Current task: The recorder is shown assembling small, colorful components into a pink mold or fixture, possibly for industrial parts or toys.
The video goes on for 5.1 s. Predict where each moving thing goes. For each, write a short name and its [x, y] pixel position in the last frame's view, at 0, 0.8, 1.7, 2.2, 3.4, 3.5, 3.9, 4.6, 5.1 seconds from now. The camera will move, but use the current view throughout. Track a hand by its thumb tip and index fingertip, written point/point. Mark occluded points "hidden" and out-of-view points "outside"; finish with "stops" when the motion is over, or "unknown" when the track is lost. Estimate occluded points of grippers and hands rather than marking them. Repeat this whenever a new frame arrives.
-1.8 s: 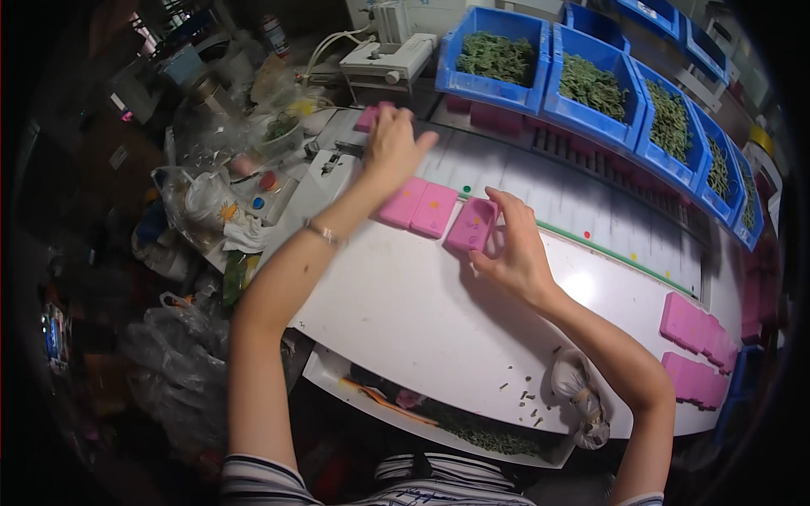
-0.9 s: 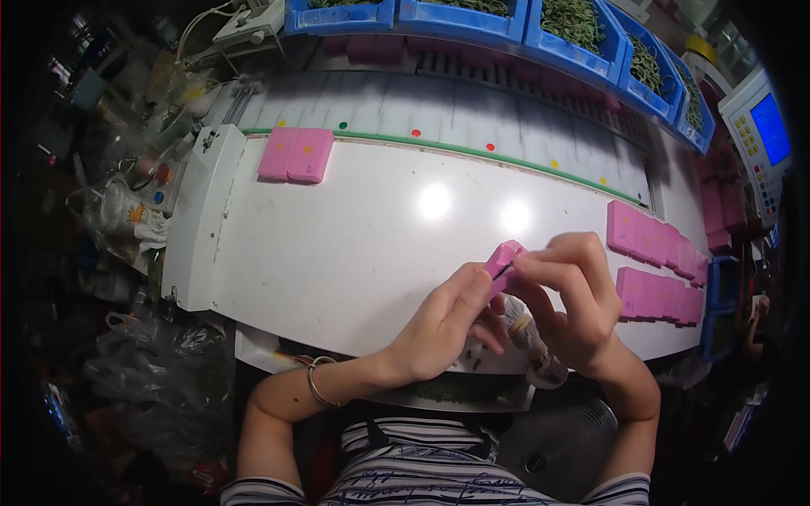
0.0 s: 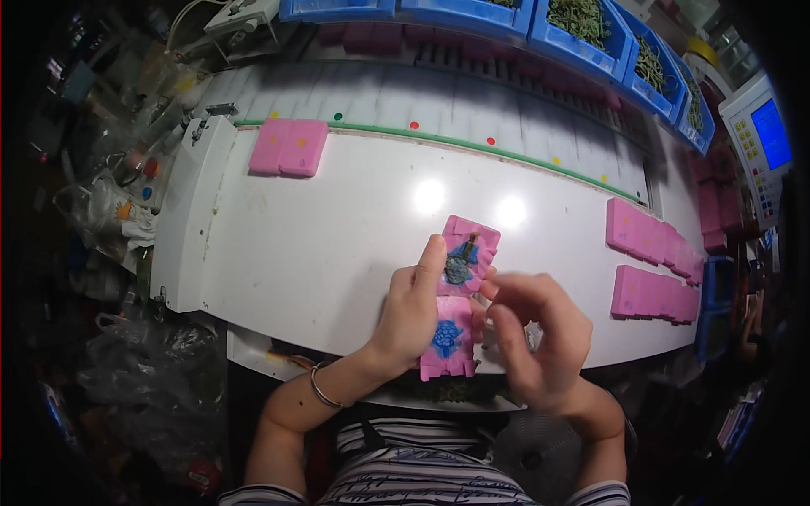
pink rubber mold: [457, 297] [471, 322] [478, 342] [456, 319] [399, 316] [401, 319] [362, 307] [381, 289] [434, 334]
white cloth powder pouch: [532, 336] [532, 336] [532, 336] [532, 336] [532, 336] [532, 336] [532, 336] [502, 307] [456, 292]
green wax lattice piece: [461, 264] [477, 302] [494, 335] [471, 323] [494, 321] [497, 326] [437, 265] hidden hidden
left hand: [430, 230]/[481, 272] [458, 258]/[490, 315] [479, 299]/[505, 260] [453, 273]/[480, 276] [366, 252]/[407, 231] [364, 258]/[409, 236] [341, 250]/[384, 229] [356, 226]/[401, 215] [408, 245]/[452, 241]
right hand: [495, 306]/[495, 282] [499, 293]/[505, 291] [510, 254]/[464, 288] [475, 328]/[492, 303] [500, 338]/[523, 317] [503, 345]/[526, 321] [459, 262]/[461, 243] [532, 349]/[518, 290] [497, 337]/[463, 295]

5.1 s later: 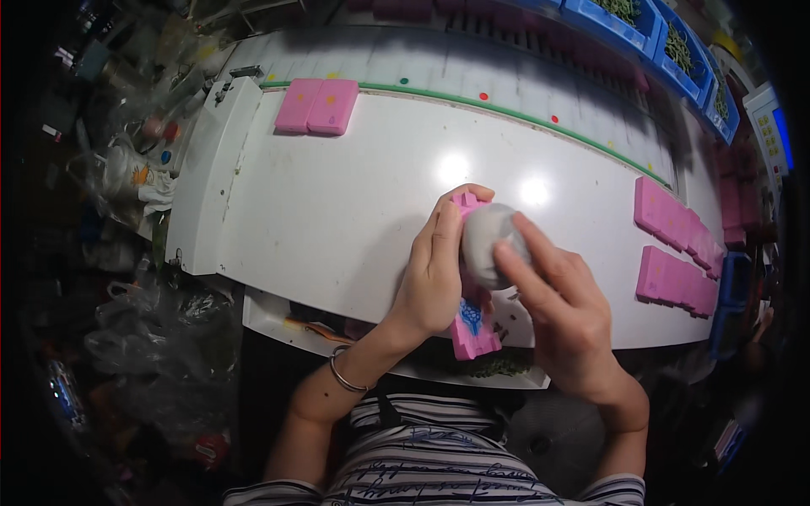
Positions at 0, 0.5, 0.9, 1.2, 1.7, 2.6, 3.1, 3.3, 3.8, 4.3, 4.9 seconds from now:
pink rubber mold: [471, 291] [486, 252] [505, 259] [541, 274] [397, 150] [262, 26] [262, 26] [262, 26] hidden hidden hidden
pink rubber mold: [333, 106] [333, 106] [333, 106] [333, 106] [333, 106] [356, 114] [499, 233] [508, 239] [493, 251] [486, 294] [491, 288]
white cloth powder pouch: [494, 248] [562, 260] [536, 263] [554, 245] stops
green wax lattice piece: hidden hidden hidden hidden hidden hidden hidden hidden [488, 230] [508, 264] [502, 273]
left hand: [441, 201]/[486, 201] [455, 195]/[480, 170] [482, 207]/[501, 204] [521, 272]/[534, 217] [389, 123]/[427, 126] [376, 125]/[359, 91] [498, 228]/[509, 248] [497, 230]/[517, 253] [460, 199]/[508, 228] [494, 228]/[519, 282] [498, 219]/[509, 288]
right hand: [528, 305]/[499, 254] [570, 321]/[572, 250] [558, 335]/[535, 265] [525, 289]/[543, 252] [495, 245]/[501, 202] [475, 269]/[466, 247] [487, 280]/[522, 205] [498, 286]/[531, 220] [496, 318]/[514, 314] [549, 239]/[537, 231] [514, 272]/[523, 267]

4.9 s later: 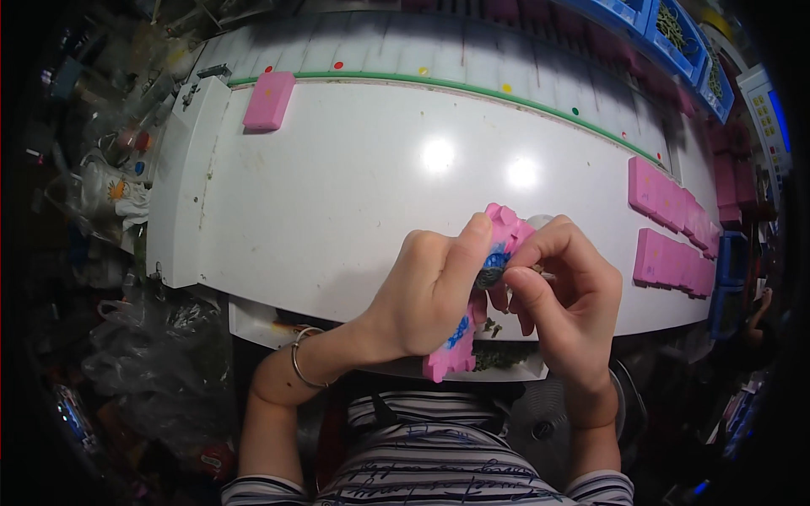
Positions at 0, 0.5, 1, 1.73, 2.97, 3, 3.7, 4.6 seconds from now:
pink rubber mold: [478, 291] [456, 308] [494, 322] [482, 316] [484, 250] [484, 250] [488, 274] [528, 257]
white cloth powder pouch: [539, 225] [539, 225] [539, 225] [539, 225] [546, 252] [544, 252] [513, 231] [584, 275]
green wax lattice piece: [490, 276] [535, 255] [501, 274] [502, 265] hidden hidden hidden hidden
left hand: [482, 220]/[499, 289] [472, 201]/[508, 258] [527, 289]/[526, 272] [508, 284]/[515, 268] [464, 172]/[513, 226] [466, 171]/[513, 231] [463, 179]/[505, 239] [478, 222]/[522, 200]
right hand: [502, 274]/[512, 268] [562, 261]/[557, 243] [532, 288]/[555, 267] [546, 276]/[544, 280] [572, 299]/[562, 242] [574, 304]/[559, 249] [539, 299]/[513, 246] [524, 271]/[539, 225]

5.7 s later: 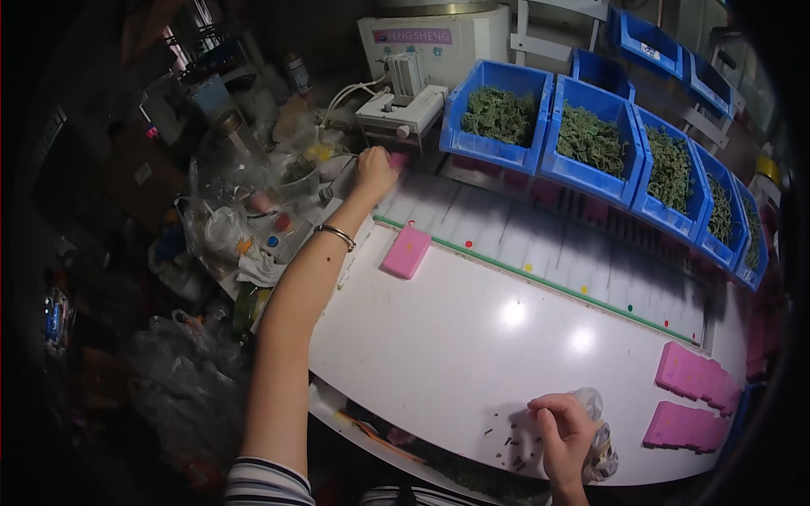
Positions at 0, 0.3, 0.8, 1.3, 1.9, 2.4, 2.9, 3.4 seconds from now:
pink rubber mold: [405, 252] [424, 249] [537, 395] [530, 408] [511, 436] [514, 435] [515, 433] [533, 442]
green wax lattice piece: hidden hidden hidden [526, 386] [526, 419] [527, 426] [536, 424] [544, 407]
left hand: [403, 167]/[387, 161] [435, 270]/[413, 242] [545, 398]/[546, 395] [509, 358]/[547, 382] [514, 389]/[531, 428] [529, 398]/[525, 434] [528, 385]/[542, 429] [552, 426]/[562, 407]
right hand: [542, 413]/[537, 406] [541, 423]/[537, 411] [505, 425]/[561, 374] [505, 468]/[519, 450] [558, 406]/[555, 398] [547, 418]/[550, 419] [556, 411]/[556, 415] [563, 425]/[574, 412]

